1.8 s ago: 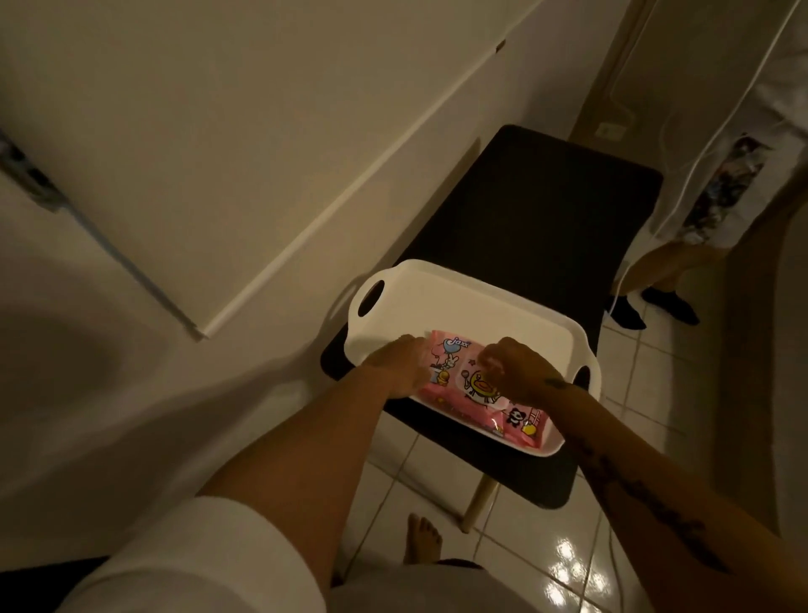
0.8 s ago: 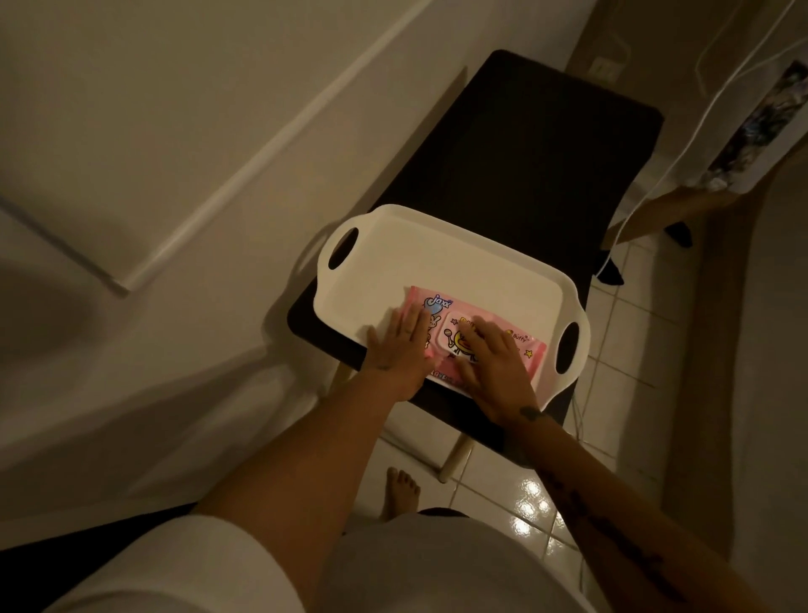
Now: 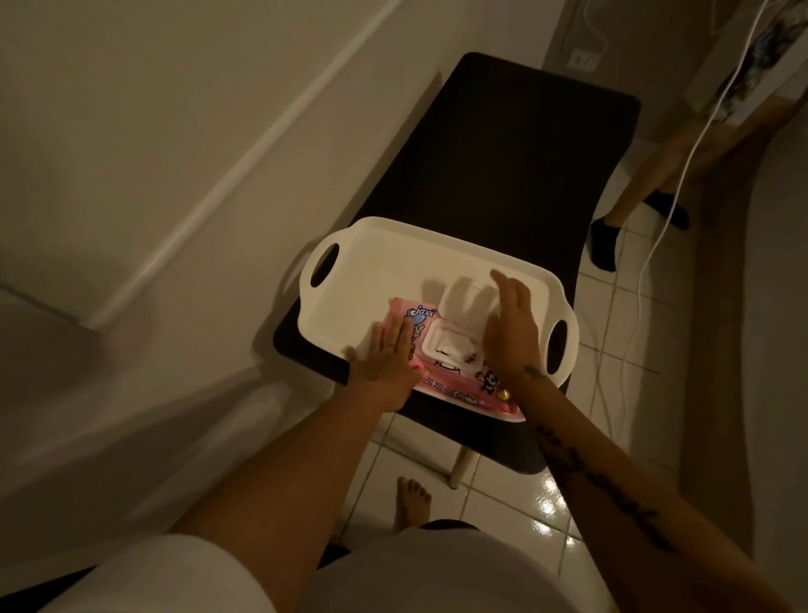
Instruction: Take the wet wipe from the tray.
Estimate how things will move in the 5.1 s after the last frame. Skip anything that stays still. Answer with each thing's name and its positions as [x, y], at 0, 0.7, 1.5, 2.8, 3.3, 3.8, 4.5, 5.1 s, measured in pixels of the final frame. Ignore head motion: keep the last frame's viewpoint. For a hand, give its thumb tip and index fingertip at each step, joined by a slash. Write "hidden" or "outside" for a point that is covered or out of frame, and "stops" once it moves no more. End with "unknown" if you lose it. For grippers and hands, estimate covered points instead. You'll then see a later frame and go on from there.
white wet wipe: hidden hidden hidden hidden [467, 344] [500, 331] [449, 330] [427, 326]
left hand: [424, 365]/[407, 314] [433, 371]/[466, 316] [420, 366]/[424, 316] [413, 367]/[415, 321] [413, 367]/[417, 321] [424, 388]/[454, 339] [428, 317]/[424, 307] [397, 323]/[402, 328]
right hand: [490, 317]/[492, 277] [470, 383]/[474, 338] [465, 386]/[476, 342] [459, 354]/[456, 351] [480, 344]/[474, 345] [521, 318]/[523, 320] [470, 312]/[466, 311] [455, 298]/[450, 301]

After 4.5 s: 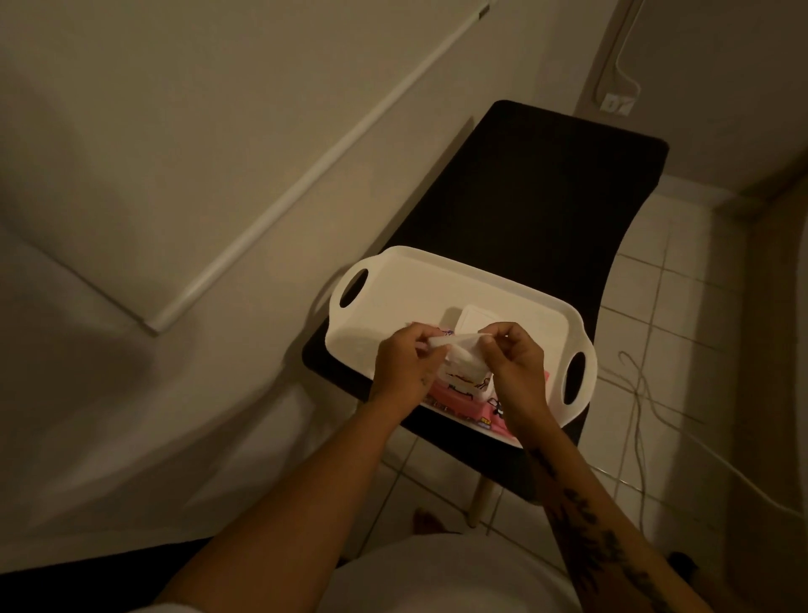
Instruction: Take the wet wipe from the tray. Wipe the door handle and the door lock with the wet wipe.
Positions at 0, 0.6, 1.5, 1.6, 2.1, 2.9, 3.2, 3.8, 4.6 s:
pink wet wipe pack with flip lid: [467, 392] [467, 392] [460, 383] [462, 381] [473, 374] [458, 389] [458, 389] [458, 389] hidden
white wet wipe: [463, 353] [443, 349] [397, 348] [397, 348] [400, 368] [425, 364] [426, 357] [249, 368] hidden
left hand: [444, 339]/[441, 330] [415, 344]/[420, 349] [376, 338]/[381, 347] [376, 342]/[383, 349] [385, 371]/[387, 367] [415, 374]/[411, 378] [398, 358]/[390, 369] [244, 310]/[250, 308] unknown
right hand: [484, 337]/[479, 335] [471, 323]/[466, 325] [460, 360]/[454, 339] [453, 392]/[450, 370] [450, 413]/[448, 380] [453, 360]/[447, 371] [473, 345]/[465, 349] [258, 297]/[255, 288] unknown

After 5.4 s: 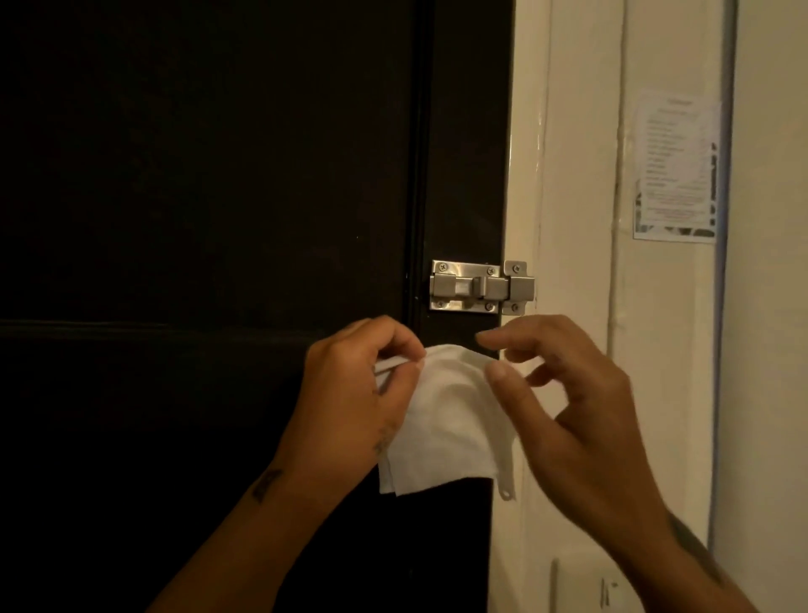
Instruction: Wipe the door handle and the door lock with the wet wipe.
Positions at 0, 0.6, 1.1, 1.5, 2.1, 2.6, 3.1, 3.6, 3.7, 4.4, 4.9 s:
white wet wipe: [446, 420] [423, 409] [466, 414] [482, 407] [478, 426] [468, 410] [452, 389] [476, 423] [473, 417] [477, 440] [468, 430]
left hand: [423, 357]/[437, 358] [379, 398]/[410, 388] [465, 399]/[452, 368] [471, 432]/[449, 369] [475, 440]/[500, 401] [482, 437]/[492, 398] [464, 454]/[481, 418] [465, 445]/[492, 387] [472, 452]/[490, 387] [477, 448]/[498, 401] [469, 455]/[488, 428]
right hand: [489, 356]/[476, 337] [397, 421]/[425, 351] [530, 364]/[551, 325] [522, 382]/[555, 325] stops

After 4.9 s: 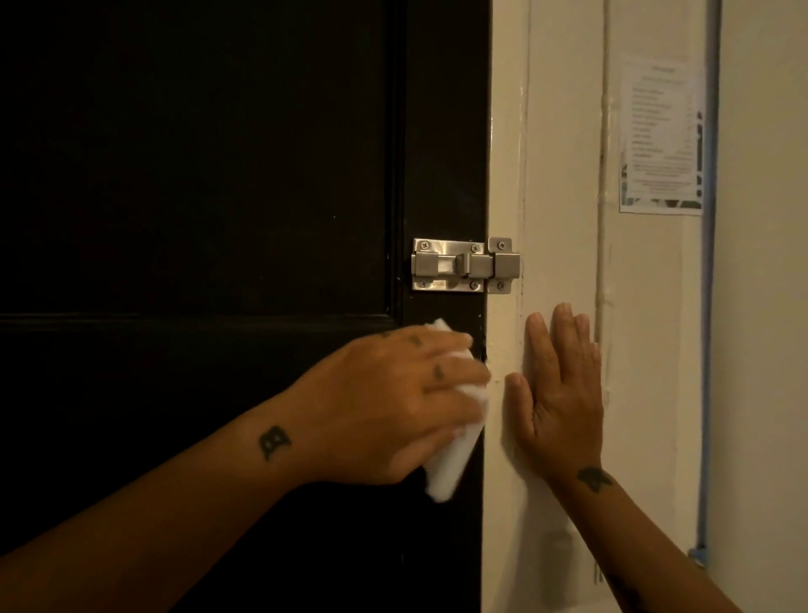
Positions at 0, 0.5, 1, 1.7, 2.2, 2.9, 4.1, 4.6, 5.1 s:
white wet wipe: [454, 411] [464, 402] [465, 405] [368, 283] [424, 366] [415, 363] [444, 403] [459, 377] [459, 379]
left hand: [456, 435]/[475, 408] [463, 441]/[469, 412] [454, 445]/[467, 420] [357, 282]/[396, 230] [427, 427]/[466, 344] [455, 447]/[438, 353] [468, 422]/[466, 391] [474, 391]/[454, 341] [460, 410]/[455, 377]

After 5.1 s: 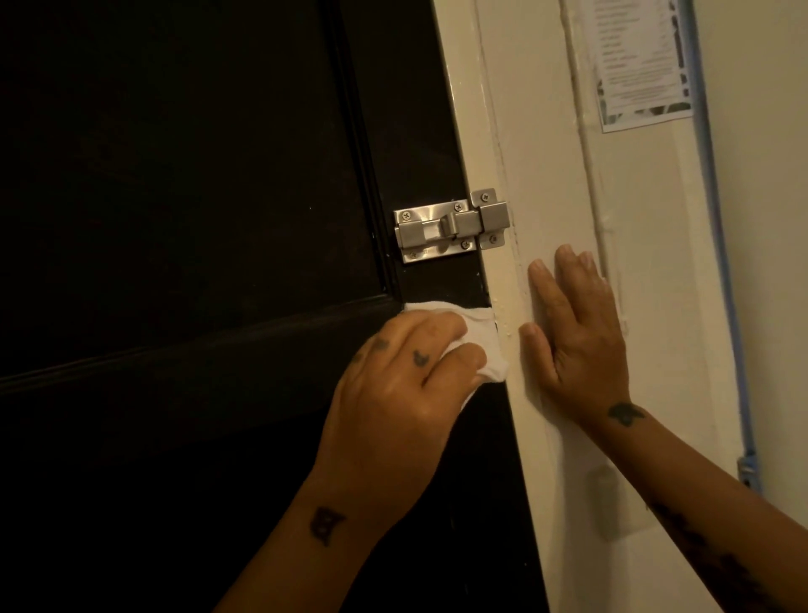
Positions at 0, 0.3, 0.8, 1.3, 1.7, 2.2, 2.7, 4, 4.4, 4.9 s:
white wet wipe: [467, 341] [465, 379] [460, 342] [470, 353] [388, 312] [431, 369] [433, 324] [424, 345] [429, 361] [468, 399]
left hand: [474, 371]/[463, 340] [482, 405]/[466, 373] [465, 350]/[444, 326] [461, 407]/[475, 345] [387, 316]/[379, 294] [451, 417]/[448, 383] [430, 373]/[437, 336] [437, 363]/[432, 351] [450, 376]/[435, 332] [505, 405]/[479, 364]

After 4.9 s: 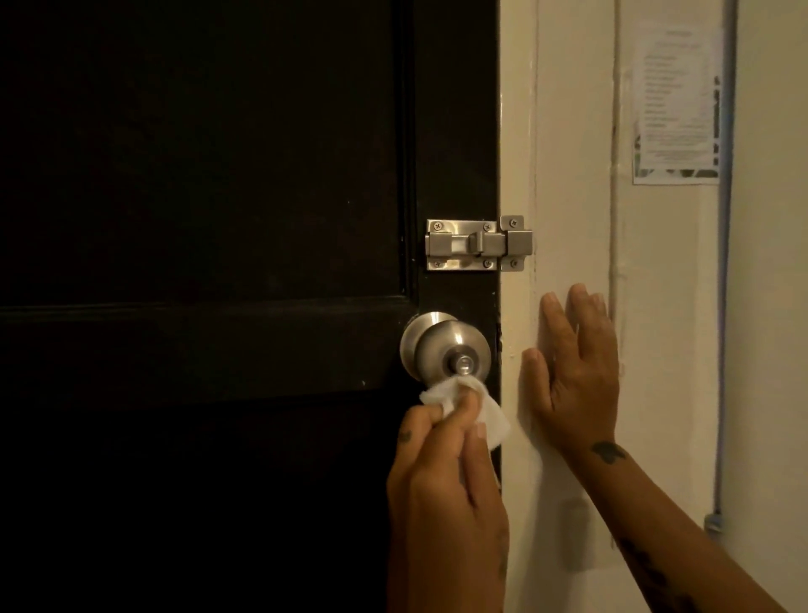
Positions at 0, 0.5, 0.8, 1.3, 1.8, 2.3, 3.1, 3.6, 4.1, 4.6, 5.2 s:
white wet wipe: [468, 407] [475, 362] [467, 373] [469, 369] [477, 376] [482, 368] [485, 366] [436, 349] [442, 355] [416, 356] [440, 429]
left hand: [503, 419]/[483, 377] [492, 410]/[475, 385] [504, 434]/[487, 383] [481, 438]/[468, 371] [454, 408]/[463, 363] [459, 401]/[463, 367] [493, 324]/[518, 307] [428, 322]/[446, 320] [431, 323]/[457, 302] [429, 334]/[450, 312] [429, 389]/[432, 354]

